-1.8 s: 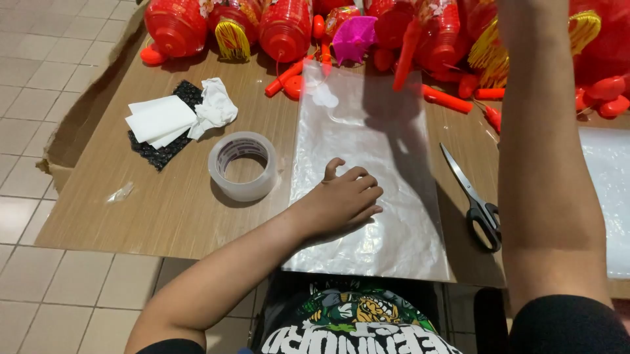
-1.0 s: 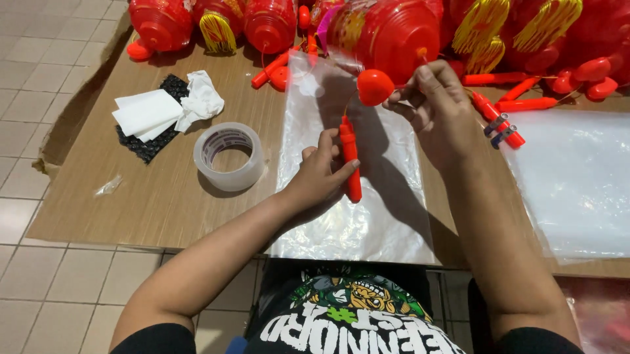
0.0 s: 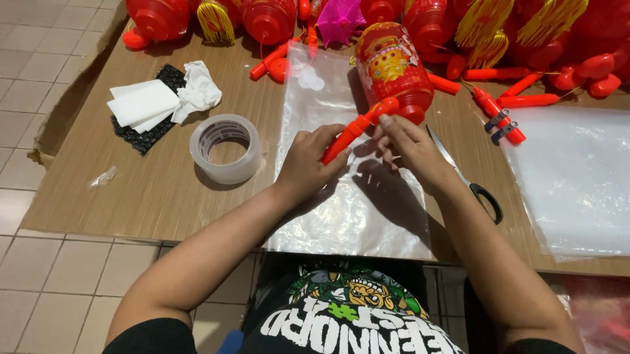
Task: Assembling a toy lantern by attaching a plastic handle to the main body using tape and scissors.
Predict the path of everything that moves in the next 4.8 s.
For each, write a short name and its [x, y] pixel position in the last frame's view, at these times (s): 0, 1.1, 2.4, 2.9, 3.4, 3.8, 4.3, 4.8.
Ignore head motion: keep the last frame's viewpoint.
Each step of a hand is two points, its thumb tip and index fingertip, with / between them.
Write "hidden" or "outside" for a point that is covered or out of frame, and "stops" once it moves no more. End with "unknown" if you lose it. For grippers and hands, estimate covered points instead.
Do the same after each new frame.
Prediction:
red toy lantern: [394, 71] [398, 70] [398, 70] [398, 70] [398, 70] [395, 46] [404, 23] [404, 23]
red plastic handle tube: [342, 143] [373, 132] [357, 143] [341, 163] [343, 159] [339, 154] [353, 155] [348, 154]
small red handle cap: [361, 122] [380, 128] hidden [374, 139] [373, 138] [372, 137] [381, 137] [374, 136]
left hand: [350, 153]/[345, 131] [376, 140]/[367, 130] [371, 146]/[363, 148] [364, 133]/[373, 153] [370, 143]/[364, 142] [364, 132]/[373, 143] [378, 122]/[378, 135] [372, 122]/[372, 147]
right hand: [382, 118]/[376, 137] [380, 110]/[381, 139] [367, 122]/[371, 147] [365, 122]/[369, 149] [371, 120]/[372, 146] [374, 110]/[376, 142] [390, 106]/[387, 138] [379, 107]/[385, 139]

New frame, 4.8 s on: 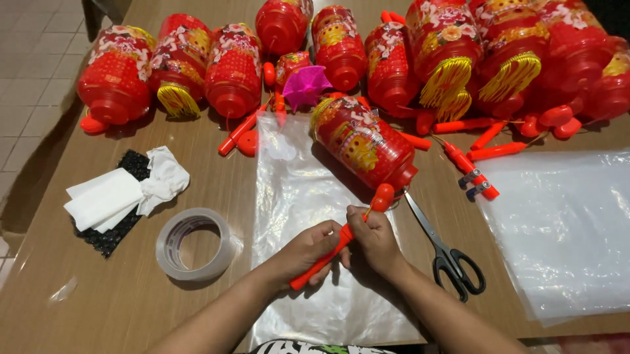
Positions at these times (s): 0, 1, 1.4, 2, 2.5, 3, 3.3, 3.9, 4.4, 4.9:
red toy lantern: [364, 145] [364, 145] [368, 155] [345, 161] stops
red plastic handle tube: [320, 262] [328, 233] [307, 247] [310, 227] [317, 226] [322, 226] [322, 229] [323, 233] [326, 231] [320, 217]
small red handle cap: [348, 231] [357, 223] [360, 220] [319, 267] stops
pair of blue and silver batteries: [474, 184] [474, 184] [474, 184] [474, 184] [472, 192] [438, 179] [361, 203] [356, 209] [355, 199] [336, 192]
left hand: [342, 233]/[344, 254] [339, 243]/[337, 233] [322, 223]/[331, 235] [317, 208]/[329, 204] [328, 215]/[332, 208] [332, 228]/[337, 214] [335, 237]/[339, 213] [342, 242]/[347, 218] [342, 241]/[346, 218] [330, 223]/[335, 204]
right hand: [350, 210]/[357, 241] [344, 208]/[342, 238] [359, 206]/[358, 236] [381, 226]/[388, 228] [463, 189]/[478, 180] [432, 187]/[439, 178] [359, 220]/[354, 198] [344, 227]/[340, 206] [343, 208]/[348, 187] [345, 224]/[346, 212]

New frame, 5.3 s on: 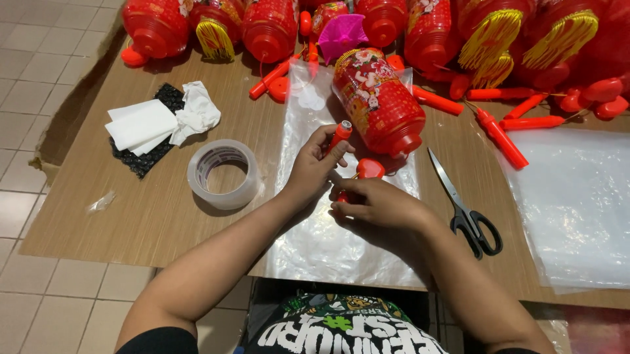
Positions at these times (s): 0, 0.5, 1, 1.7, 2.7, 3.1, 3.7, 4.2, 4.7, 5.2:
red toy lantern: [379, 101] [389, 93] [401, 86] stops
red plastic handle tube: [337, 141] [331, 139] [345, 157] [349, 159] [340, 175] [341, 173] [350, 155] [349, 150] [351, 147] [353, 144]
small red handle cap: [343, 199] [359, 160] [375, 136] [370, 145] [366, 147] [365, 150] [372, 146] [371, 144] [377, 132] [383, 134]
pair of blue and silver batteries: [345, 125] [340, 122] [362, 143] hidden hidden hidden hidden hidden hidden hidden
left hand: [345, 141]/[347, 129] [340, 140]/[340, 126] [363, 160]/[364, 143] [365, 160]/[368, 144] [353, 156]/[364, 165] [353, 157]/[363, 163] [357, 164]/[358, 142] [348, 159]/[353, 137] [346, 147]/[353, 151] [353, 155]/[346, 140]
right hand: [334, 206]/[334, 200] [364, 155]/[363, 145] [386, 136]/[384, 125] [382, 141]/[374, 130] [377, 147]/[374, 141] [372, 149]/[371, 137] [363, 147]/[371, 141] [357, 154]/[370, 138] [374, 145]/[385, 124] [377, 141]/[386, 126]

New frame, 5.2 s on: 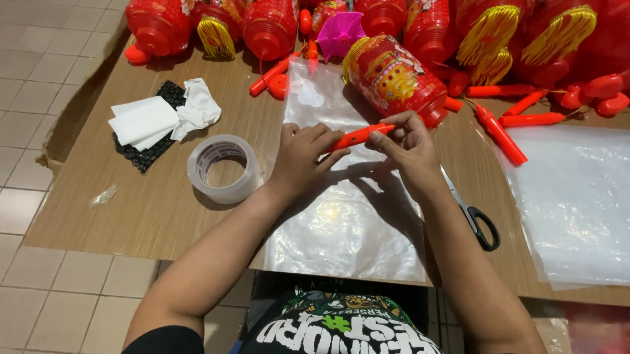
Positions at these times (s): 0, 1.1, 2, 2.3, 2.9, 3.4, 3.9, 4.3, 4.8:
red toy lantern: [396, 79] [396, 79] [396, 79] [396, 79] [396, 79] [396, 79] [396, 79] [396, 79] [365, 94]
red plastic handle tube: [349, 140] [340, 163] [350, 152] [346, 153] [345, 151] [350, 147] [348, 151] [349, 147] [339, 141]
small red handle cap: [380, 130] [370, 134] [372, 135] [371, 135] [369, 134] [372, 132] [374, 131] [371, 127] [361, 119]
left hand: [349, 150]/[343, 135] [353, 145]/[351, 164] [357, 154]/[355, 160] [357, 159]/[349, 153] [355, 156]/[349, 155] [353, 153]/[350, 150] [348, 151]/[353, 158] [351, 146]/[355, 153] [339, 136]/[346, 142]
right hand: [373, 136]/[383, 122] [365, 144]/[369, 125] [359, 137]/[361, 122] [359, 137]/[363, 125] [362, 137]/[364, 122] [369, 134]/[376, 120] [371, 135]/[375, 120] [371, 135]/[380, 110] [419, 127]/[420, 113]

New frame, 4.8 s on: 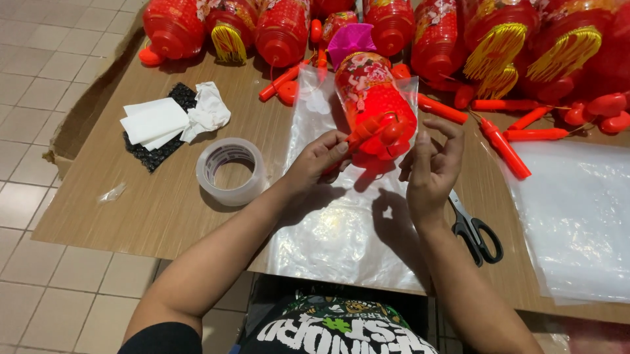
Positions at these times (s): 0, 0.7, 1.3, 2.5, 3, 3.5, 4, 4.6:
red toy lantern: [375, 102] [366, 100] [367, 101] [359, 98] [359, 97] [357, 98] [355, 101] [357, 105]
red plastic handle tube: [346, 148] [348, 142] [338, 138] [343, 151] [340, 150] [337, 152] [336, 145] [358, 164]
small red handle cap: [369, 127] [369, 121] [358, 112] [369, 130] [362, 128] [354, 134] [349, 128] [392, 154]
left hand: [347, 143]/[353, 149] [345, 139]/[351, 144] [337, 132]/[345, 138] [343, 145]/[353, 153] [339, 140]/[345, 158] [330, 137]/[344, 160] [326, 133]/[335, 164] [364, 183]/[351, 164]
right hand: [426, 137]/[428, 123] [401, 142]/[402, 131] [400, 145]/[402, 130] [398, 146]/[397, 132] [399, 146]/[394, 133] [398, 145]/[395, 134] [395, 145]/[392, 135] [371, 152]/[367, 159]

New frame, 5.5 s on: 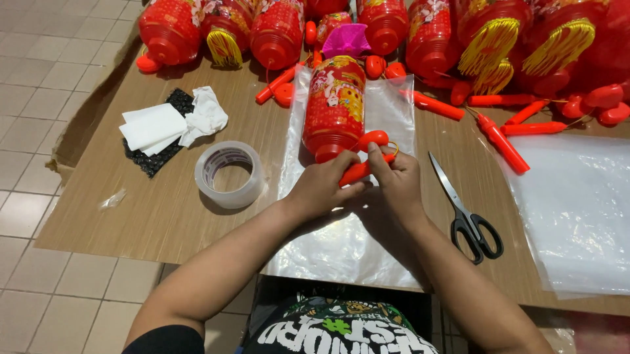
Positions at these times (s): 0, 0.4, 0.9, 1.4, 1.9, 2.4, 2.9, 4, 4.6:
red plastic handle tube: [355, 173] [357, 175] [355, 175] [356, 174] [354, 181] [360, 175] [337, 192] [362, 173] [365, 174]
left hand: [363, 190]/[360, 164] [370, 182]/[370, 170] [370, 187]/[371, 171] [368, 182]/[371, 163] [368, 183]/[371, 177] [370, 184]/[368, 161] [365, 174]/[365, 178] [366, 186]/[367, 164] [371, 188]/[378, 173]
right hand: [369, 146]/[372, 176] [370, 146]/[369, 177] [369, 145]/[372, 179] [373, 145]/[373, 179] [369, 146]/[375, 184] [370, 145]/[374, 179] [372, 149]/[375, 183] [372, 145]/[381, 179] [373, 144]/[386, 180]

